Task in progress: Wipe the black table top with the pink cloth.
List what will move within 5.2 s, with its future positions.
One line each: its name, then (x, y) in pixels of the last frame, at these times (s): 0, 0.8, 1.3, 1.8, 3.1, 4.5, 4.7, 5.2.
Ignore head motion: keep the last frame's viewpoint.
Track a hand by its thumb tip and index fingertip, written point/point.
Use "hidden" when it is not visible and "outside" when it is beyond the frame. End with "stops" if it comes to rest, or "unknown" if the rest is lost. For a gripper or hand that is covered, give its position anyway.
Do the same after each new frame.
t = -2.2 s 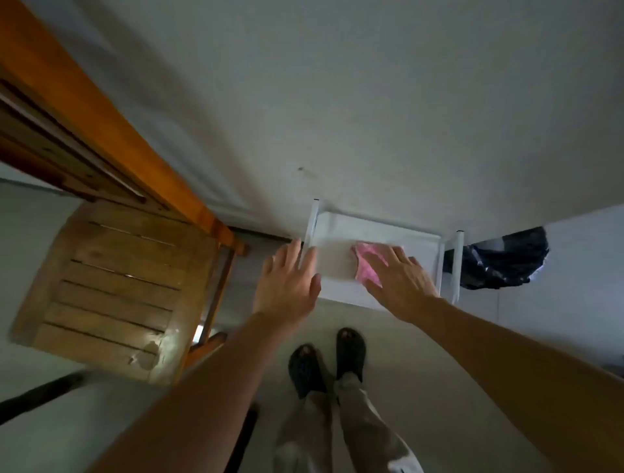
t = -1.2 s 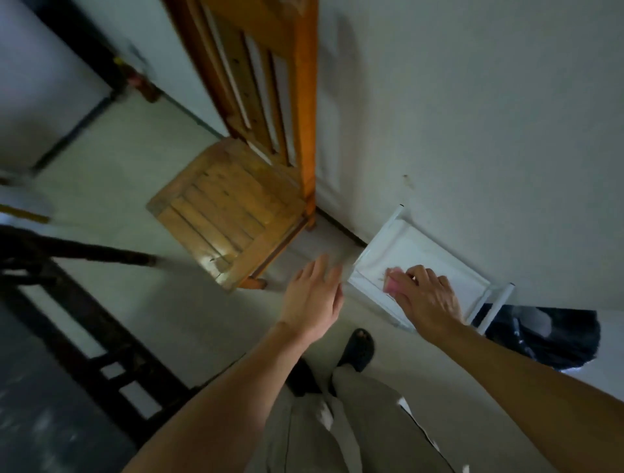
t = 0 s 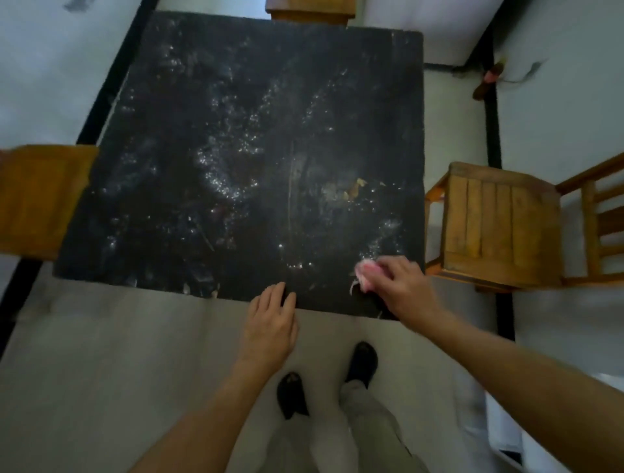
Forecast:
pink cloth: (369, 274) (332, 191) (269, 228) (233, 228) (165, 218) (192, 249) (95, 203) (82, 191)
left hand: (289, 319)/(287, 300) (302, 310)/(295, 291) (264, 305)/(267, 293) (196, 291)/(197, 276) (85, 260)/(85, 234) (74, 259)/(83, 242) (78, 263)/(82, 240) (79, 262)/(80, 230)
right hand: (377, 289)/(368, 267) (331, 195)/(324, 203) (270, 235)/(265, 236) (233, 235)/(231, 232) (159, 226)/(157, 226) (183, 250)/(193, 248) (94, 202)/(78, 202) (82, 192)/(77, 196)

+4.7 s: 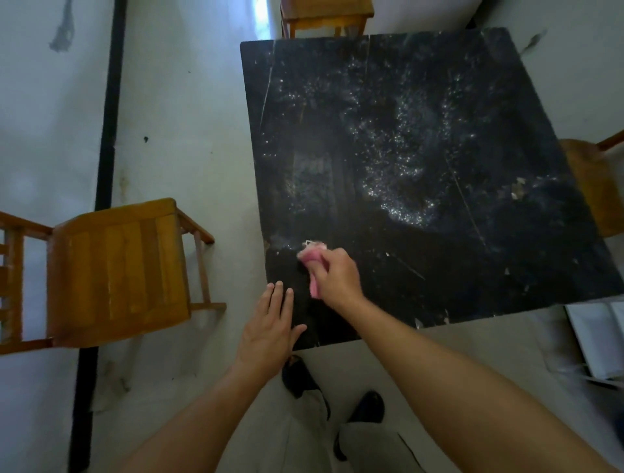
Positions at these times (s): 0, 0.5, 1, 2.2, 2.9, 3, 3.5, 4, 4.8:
pink cloth: (313, 259) (277, 249) (343, 296) (294, 324) (284, 279) (320, 289) (407, 165) (416, 197) (468, 207)
left hand: (301, 326)/(281, 300) (301, 324)/(281, 290) (287, 328)/(260, 313) (307, 382)/(281, 377) (321, 368)/(300, 358) (321, 337)/(294, 326) (356, 273)/(333, 257) (366, 261)/(340, 247) (377, 268)/(359, 249)
right hand: (307, 258)/(298, 262) (277, 250)/(272, 255) (359, 302)/(336, 303) (314, 316)/(310, 330) (297, 283)/(286, 289) (338, 292)/(314, 295) (412, 172)/(404, 161) (415, 206)/(406, 201) (469, 214)/(458, 215)

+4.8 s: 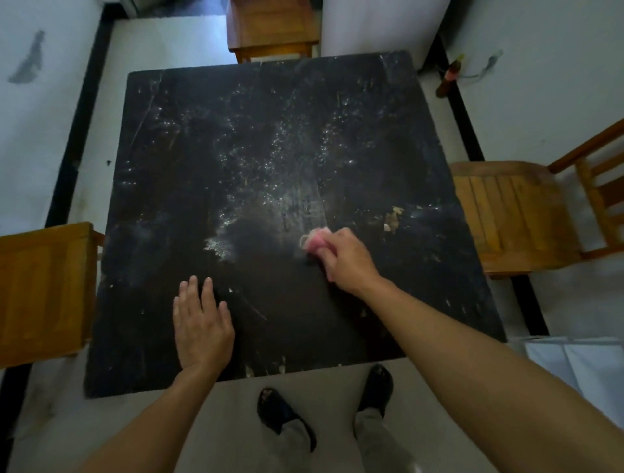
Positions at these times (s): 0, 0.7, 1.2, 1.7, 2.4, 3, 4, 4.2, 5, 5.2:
pink cloth: (318, 241) (404, 169) (322, 181) (278, 210) (324, 174) (255, 228) (115, 245) (100, 227) (274, 178) (349, 188)
left hand: (221, 306)/(203, 284) (299, 286)/(280, 271) (299, 286)/(283, 272) (299, 289)/(283, 273) (298, 288)/(282, 273) (157, 314)/(139, 299) (152, 322)/(135, 304) (149, 324)/(135, 308) (147, 299)/(131, 289) (159, 266)/(134, 257)
right hand: (319, 249)/(308, 250) (402, 177)/(394, 178) (324, 190)/(316, 189) (287, 213)/(272, 201) (329, 182)/(320, 162) (255, 232)/(242, 236) (115, 255)/(109, 241) (106, 234)/(100, 223) (276, 186)/(272, 174) (341, 196)/(342, 193)

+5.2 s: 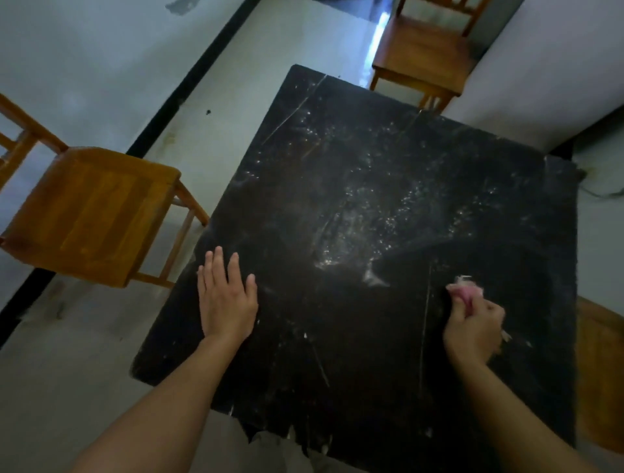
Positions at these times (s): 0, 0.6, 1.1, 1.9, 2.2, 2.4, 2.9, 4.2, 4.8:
pink cloth: (467, 294) (338, 239) (344, 243) (205, 175) (266, 199) (171, 214) (415, 265) (461, 214) (352, 212)
left hand: (250, 276)/(231, 254) (253, 274)/(235, 256) (252, 275)/(237, 259) (197, 278)/(190, 262) (196, 277)/(188, 260) (191, 277)/(186, 259) (275, 282)/(268, 250) (331, 272)/(313, 250) (331, 273)/(316, 252)
right hand: (456, 297)/(456, 292) (334, 243)/(332, 241) (341, 247)/(338, 244) (205, 177)/(195, 179) (266, 196)/(268, 197) (172, 205)/(168, 210) (422, 260)/(418, 256) (463, 221)/(457, 216) (354, 215)/(350, 207)

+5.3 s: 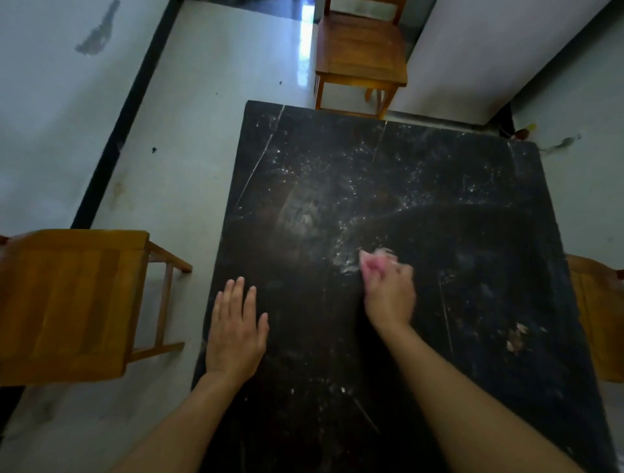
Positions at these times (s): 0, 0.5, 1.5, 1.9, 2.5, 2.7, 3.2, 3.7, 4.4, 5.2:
pink cloth: (376, 264) (403, 236) (342, 225) (203, 230) (233, 208) (252, 234) (333, 220) (489, 264) (509, 192) (523, 128)
left hand: (261, 315)/(246, 292) (258, 316)/(247, 292) (258, 318)/(248, 292) (245, 336)/(238, 311) (242, 340)/(233, 313) (243, 342)/(235, 314) (258, 325)/(246, 303) (385, 263)/(358, 249) (390, 263)/(360, 250) (385, 266)/(356, 252)
right hand: (365, 263)/(364, 267) (396, 237)/(394, 239) (343, 221)/(343, 213) (199, 228)/(197, 229) (235, 202)/(230, 201) (252, 235)/(256, 228) (335, 215)/(334, 207) (486, 281)/(482, 257) (515, 203)/(516, 183) (531, 131)/(522, 125)

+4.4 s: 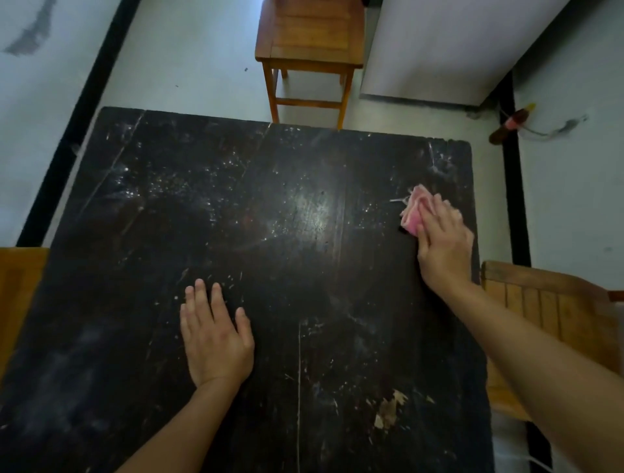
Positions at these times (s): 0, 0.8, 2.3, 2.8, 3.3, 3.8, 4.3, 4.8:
pink cloth: (417, 210) (438, 123) (294, 213) (268, 167) (292, 209) (359, 248) (330, 236) (202, 226)
left hand: (237, 309)/(211, 289) (235, 311)/(210, 291) (237, 312)/(210, 292) (236, 312)/(211, 292) (238, 313)/(214, 292) (238, 319)/(227, 291) (112, 305)/(102, 276) (106, 303)/(106, 275)
right hand: (423, 225)/(427, 198) (445, 129)/(439, 120) (308, 214)/(293, 200) (267, 171)/(262, 166) (300, 222)/(289, 203) (362, 270)/(361, 237) (329, 245)/(342, 220) (211, 235)/(202, 210)

